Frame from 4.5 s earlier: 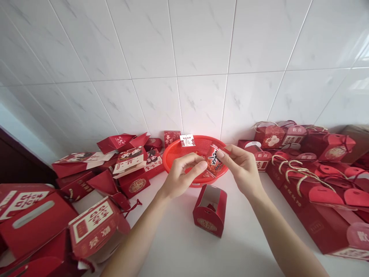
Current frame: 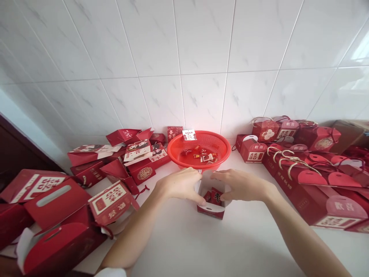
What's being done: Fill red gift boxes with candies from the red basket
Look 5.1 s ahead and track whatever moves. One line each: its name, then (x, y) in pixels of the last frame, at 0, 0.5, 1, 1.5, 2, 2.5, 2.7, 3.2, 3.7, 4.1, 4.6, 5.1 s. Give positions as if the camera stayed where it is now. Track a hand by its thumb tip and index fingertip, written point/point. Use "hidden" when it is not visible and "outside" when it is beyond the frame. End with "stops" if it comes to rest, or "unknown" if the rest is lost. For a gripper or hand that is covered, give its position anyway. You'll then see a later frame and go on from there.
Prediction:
small red gift box with round gold emblem: (212, 200) (211, 198) (212, 203) (205, 196) (204, 197) (204, 197) (204, 198) (204, 200) (204, 202) (204, 203) (205, 204) (205, 209)
right hand: (224, 197)/(211, 185) (225, 198)/(213, 178) (225, 208)/(213, 180) (215, 202)/(209, 188) (214, 204)/(209, 190) (213, 205)/(207, 187) (212, 204)/(207, 187) (211, 201)/(207, 189) (216, 206)/(210, 187) (217, 195)/(224, 203) (225, 209)/(217, 198) (220, 208)/(214, 200)

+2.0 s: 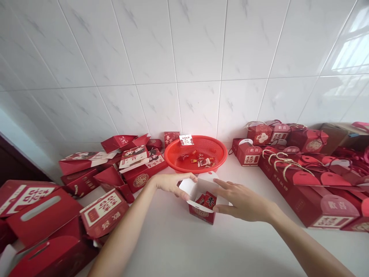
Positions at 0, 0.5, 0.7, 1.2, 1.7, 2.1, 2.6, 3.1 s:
small red gift box with round gold emblem: (203, 202) (203, 203) (203, 203) (203, 206) (203, 208) (203, 208) (204, 210) (204, 215)
left hand: (189, 204)/(196, 184) (192, 201)/(198, 188) (197, 193)/(199, 187) (197, 209)/(199, 178) (199, 203)/(204, 182) (199, 202)/(199, 199) (206, 220)/(208, 192) (206, 218)/(207, 202)
right hand: (213, 209)/(208, 195) (212, 210)/(206, 192) (211, 209)/(205, 192) (210, 206)/(205, 194) (215, 211)/(208, 192) (216, 199)/(223, 208) (224, 213)/(216, 203) (219, 213)/(213, 205)

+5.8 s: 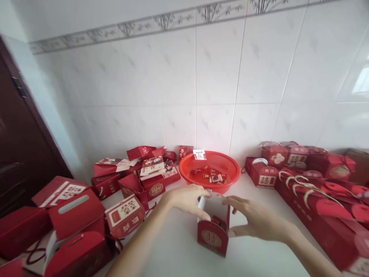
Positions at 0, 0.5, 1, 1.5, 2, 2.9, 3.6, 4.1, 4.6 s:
small red gift box with round gold emblem: (213, 228) (221, 226) (223, 224) (223, 225) (222, 225) (224, 220) (223, 220) (221, 220) (240, 206)
left hand: (210, 224)/(212, 196) (217, 229)/(214, 200) (227, 226)/(224, 199) (229, 234)/(226, 194) (223, 216)/(225, 196) (227, 225)/(215, 206) (222, 209)/(218, 208) (223, 211)/(217, 210) (218, 190)/(216, 190)
right hand: (226, 236)/(219, 206) (241, 228)/(230, 213) (233, 224)/(222, 201) (225, 228)/(215, 196) (226, 206)/(230, 201) (228, 216)/(230, 209) (226, 214)/(222, 213) (218, 222)/(220, 212) (245, 203)/(243, 198)

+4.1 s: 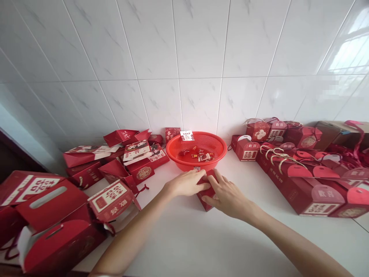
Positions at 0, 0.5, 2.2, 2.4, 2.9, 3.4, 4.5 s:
small red gift box with round gold emblem: (208, 193) (224, 180) hidden hidden hidden hidden hidden
red gift box with cream label and cord handles: (114, 205) (114, 205) (114, 205) (114, 205) (114, 205) (114, 205) (127, 210)
left hand: (209, 185)/(204, 185) (204, 168)/(203, 168) (198, 163)/(198, 168) (198, 163)/(198, 164) (166, 131)/(166, 132) (145, 152)/(138, 153) (122, 195)/(135, 196)
right hand: (205, 195)/(207, 186) (229, 177)/(228, 172) (354, 134)/(364, 130) (286, 137)/(287, 132) (213, 199)/(209, 203) (212, 202)/(208, 207) (212, 202)/(209, 207)

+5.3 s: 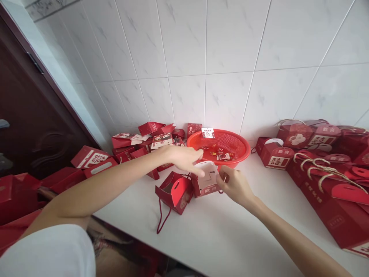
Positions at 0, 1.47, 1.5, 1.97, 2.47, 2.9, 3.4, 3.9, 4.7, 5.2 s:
red gift box with cream label and cord handles: (206, 180) (229, 181) (229, 181) (226, 187) (226, 189) (227, 195) (223, 194) (219, 188) stops
dark red gift box with gold emblem and cord handles: (175, 193) (131, 183) stops
left hand: (205, 176)/(197, 161) (182, 173)/(179, 171) (182, 173)/(179, 171) (223, 183)/(222, 170) (218, 200)/(222, 169) (223, 212)/(221, 176) (221, 206)/(223, 176) (215, 175)/(205, 173) unknown
right hand: (218, 176)/(224, 181) (241, 163)/(254, 171) (241, 164)/(252, 171) (236, 172)/(230, 167) (234, 198)/(227, 166) (247, 215)/(226, 167) (239, 207)/(224, 170) (232, 197)/(231, 165) (241, 163)/(236, 156) (242, 155)/(238, 154)

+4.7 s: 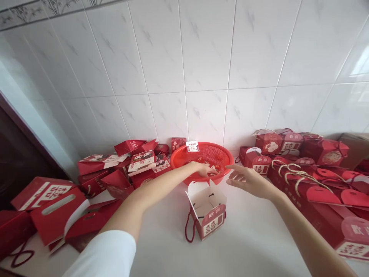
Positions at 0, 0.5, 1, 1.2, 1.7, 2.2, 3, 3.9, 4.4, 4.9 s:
slim gold candy stick packet: hidden hidden hidden hidden hidden hidden (204, 160) (208, 172) (206, 163) (215, 165)
right hand: (225, 179)/(221, 170) (226, 170)/(222, 168) (212, 158)/(210, 158) (212, 161)/(210, 160) (214, 159)/(212, 156) (216, 158)/(214, 153) (207, 149)/(205, 149) (208, 154)/(210, 155) (207, 151)/(211, 153) (209, 150)/(212, 153)

